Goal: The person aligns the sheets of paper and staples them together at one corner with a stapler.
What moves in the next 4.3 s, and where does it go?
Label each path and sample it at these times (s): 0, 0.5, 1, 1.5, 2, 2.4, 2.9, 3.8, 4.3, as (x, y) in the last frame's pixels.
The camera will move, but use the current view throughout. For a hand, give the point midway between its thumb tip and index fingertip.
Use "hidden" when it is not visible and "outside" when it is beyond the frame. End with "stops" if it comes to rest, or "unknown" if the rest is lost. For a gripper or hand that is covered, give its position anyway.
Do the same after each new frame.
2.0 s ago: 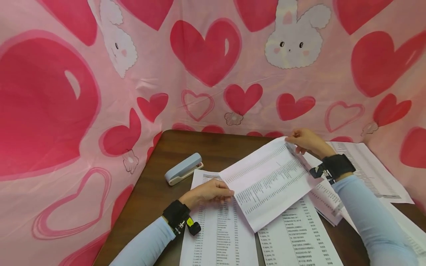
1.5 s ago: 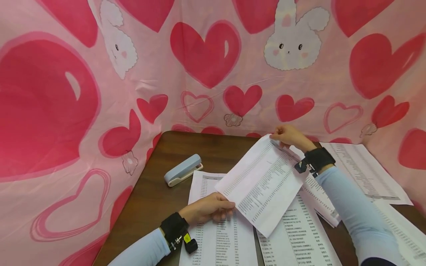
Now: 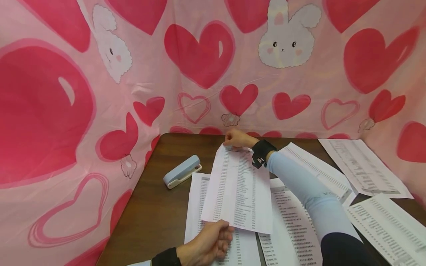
printed paper sheet: (238, 186) (233, 193) (232, 196) (232, 196) (232, 195) (229, 200) (222, 215) (220, 220) (220, 220)
left hand: (230, 232) (234, 246) (222, 197) (204, 171) (207, 173) (199, 177) (192, 187) (209, 178) (234, 171)
right hand: (222, 145) (219, 152) (220, 153) (251, 156) (256, 167) (252, 171) (246, 179) (265, 167) (281, 165)

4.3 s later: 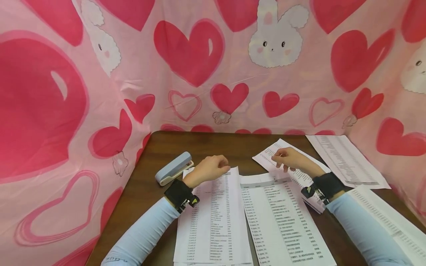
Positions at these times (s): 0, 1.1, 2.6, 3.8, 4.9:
paper sheet with bold print: (280, 217) (280, 217) (280, 210) (267, 200) (226, 208)
left hand: (226, 168) (242, 171) (241, 167) (228, 158) (194, 165)
right hand: (271, 161) (290, 176) (291, 176) (280, 164) (244, 171)

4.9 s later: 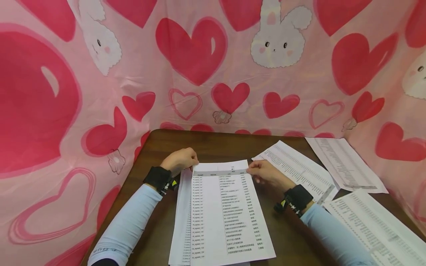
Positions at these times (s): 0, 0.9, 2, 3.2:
paper sheet with bold print: (226, 211) (215, 215) (219, 219) (219, 219)
left hand: (194, 165) (189, 166) (208, 158) (275, 171)
right hand: (244, 172) (237, 177) (253, 168) (320, 168)

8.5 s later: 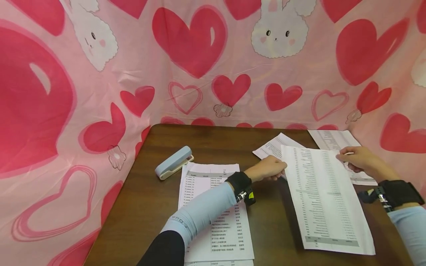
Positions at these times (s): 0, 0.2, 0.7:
printed paper sheet with gray header: (324, 198) (318, 195) (295, 187)
left hand: (282, 172) (274, 167) (257, 161)

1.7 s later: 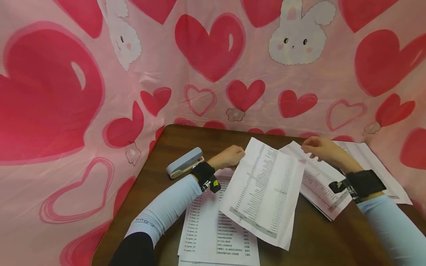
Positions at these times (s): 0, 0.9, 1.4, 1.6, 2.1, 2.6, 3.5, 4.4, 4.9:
printed paper sheet with gray header: (265, 191) (256, 197) (254, 197) (256, 188) (258, 174) (255, 165) (245, 168) (232, 190) (229, 200)
left hand: (242, 157) (240, 160) (235, 162) (225, 157) (212, 179) (209, 166) (210, 139) (227, 147) (230, 160)
right hand: (299, 148) (263, 149) (266, 154) (272, 151) (281, 145) (284, 145) (281, 181) (258, 240) (262, 248)

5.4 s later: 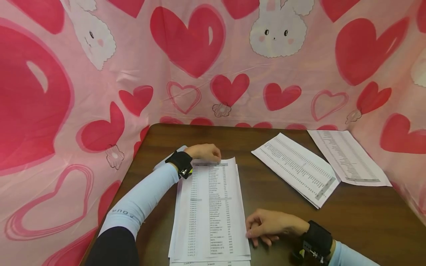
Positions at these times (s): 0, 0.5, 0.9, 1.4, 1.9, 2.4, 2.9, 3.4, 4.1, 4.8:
printed paper sheet: (296, 167) (296, 167) (296, 167) (296, 167) (296, 167) (297, 167) (298, 167) (294, 167) (295, 162) (286, 154)
left hand: (217, 162) (228, 157) (245, 157) (264, 161) (267, 156) (255, 150) (253, 152) (250, 151) (254, 143) (245, 137)
right hand: (249, 241) (264, 203) (291, 179) (318, 170) (330, 177) (334, 184) (337, 189) (332, 187) (330, 189) (326, 173)

